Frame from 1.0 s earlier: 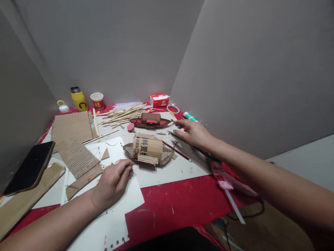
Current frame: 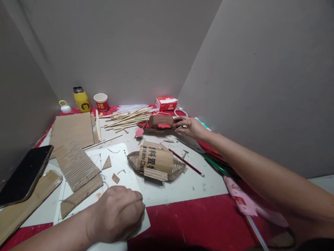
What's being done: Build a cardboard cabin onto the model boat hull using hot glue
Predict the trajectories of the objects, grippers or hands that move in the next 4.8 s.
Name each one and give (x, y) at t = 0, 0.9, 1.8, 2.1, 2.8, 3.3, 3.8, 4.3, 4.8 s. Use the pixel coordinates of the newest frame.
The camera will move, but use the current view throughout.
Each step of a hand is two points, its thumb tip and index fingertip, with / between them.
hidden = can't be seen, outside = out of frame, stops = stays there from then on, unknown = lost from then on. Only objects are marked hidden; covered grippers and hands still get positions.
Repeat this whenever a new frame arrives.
short wooden stick: hidden hidden hidden hidden hidden (110, 181) (148, 212) (181, 223) (172, 238)
left hand: (137, 209)/(145, 217) (127, 169)/(125, 151) (126, 165)/(128, 158) (126, 128)/(122, 133) (106, 200)/(104, 202) (109, 189)/(110, 178) (145, 199)/(141, 199) (140, 178)/(134, 210) (180, 232)/(169, 243)
right hand: (174, 130)/(172, 130) (182, 144)/(178, 142) (176, 146)/(172, 149) (178, 128)/(182, 131) unknown

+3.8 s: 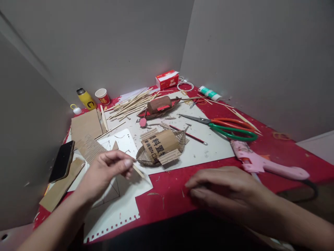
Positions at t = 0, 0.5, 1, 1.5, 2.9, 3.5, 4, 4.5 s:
short wooden stick: (138, 171) (166, 177) (159, 186) (162, 192) (175, 210) (133, 178) (199, 195) (181, 126)
left hand: (134, 162)/(134, 164) (129, 149)/(128, 171) (162, 181)/(158, 190) (159, 182)/(157, 192) (166, 211)/(174, 207) (126, 176)/(124, 178) (188, 197)/(209, 191) (142, 150)/(136, 146)

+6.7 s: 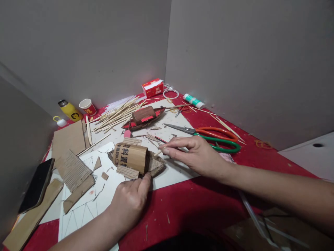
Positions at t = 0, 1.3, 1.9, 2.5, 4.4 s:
short wooden stick: (159, 153) (147, 172) (147, 174) (145, 173) (142, 180)
left hand: (142, 186)/(150, 176) (146, 186)/(144, 173) (148, 179)/(148, 173) (147, 178)/(145, 172) (136, 190)/(138, 185)
right hand: (163, 150)/(159, 152) (149, 167)/(150, 170) (149, 174)/(149, 173) (239, 167)/(230, 157) unknown

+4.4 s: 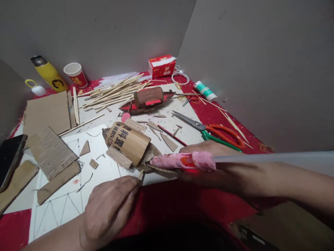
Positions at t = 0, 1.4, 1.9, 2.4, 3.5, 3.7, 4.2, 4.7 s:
cardboard boat with printed cabin: (131, 146) (131, 146) (131, 146) (133, 148) (132, 145) (132, 145) (125, 150) (106, 155)
short wooden stick: (140, 176) (139, 169) (144, 167) hidden hidden hidden hidden hidden
left hand: (132, 188)/(135, 182) (134, 181)/(137, 175) (140, 178)/(142, 168) (140, 176)/(147, 165) (116, 191)/(117, 193) (113, 181)/(111, 196) (105, 162)/(118, 158) (84, 157)/(113, 145)

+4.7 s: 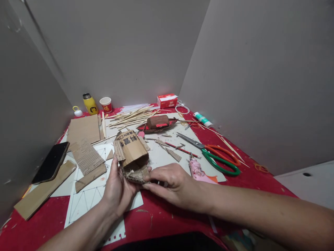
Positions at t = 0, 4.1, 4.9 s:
cardboard boat with printed cabin: (133, 155) (140, 154) (148, 161)
right hand: (146, 188)/(144, 187) (156, 184)/(147, 179) (172, 178)/(159, 174)

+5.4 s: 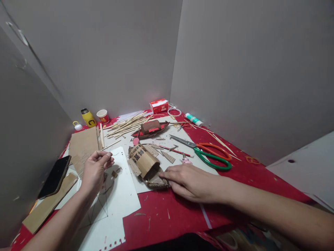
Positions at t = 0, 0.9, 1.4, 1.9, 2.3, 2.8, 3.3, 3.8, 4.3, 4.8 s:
pink hot glue gun: (187, 162) (187, 162) (192, 175) (193, 173) (195, 136) (187, 134) stops
left hand: (114, 153)/(108, 155) (114, 136)/(109, 131) (128, 134)/(127, 134) (132, 127)/(133, 129) (128, 129)/(129, 128) (124, 127)/(125, 125) (125, 133)/(127, 130) (121, 126)/(122, 122) (107, 129)/(104, 131) (107, 132)/(104, 132)
right hand: (170, 181)/(160, 181) (205, 178)/(219, 185) (206, 189)/(201, 176) (209, 180)/(200, 167) (202, 138)/(204, 133) (190, 130)/(196, 133) (169, 154)/(172, 161) (170, 152)/(171, 155) (167, 153)/(168, 157) (167, 152)/(167, 155)

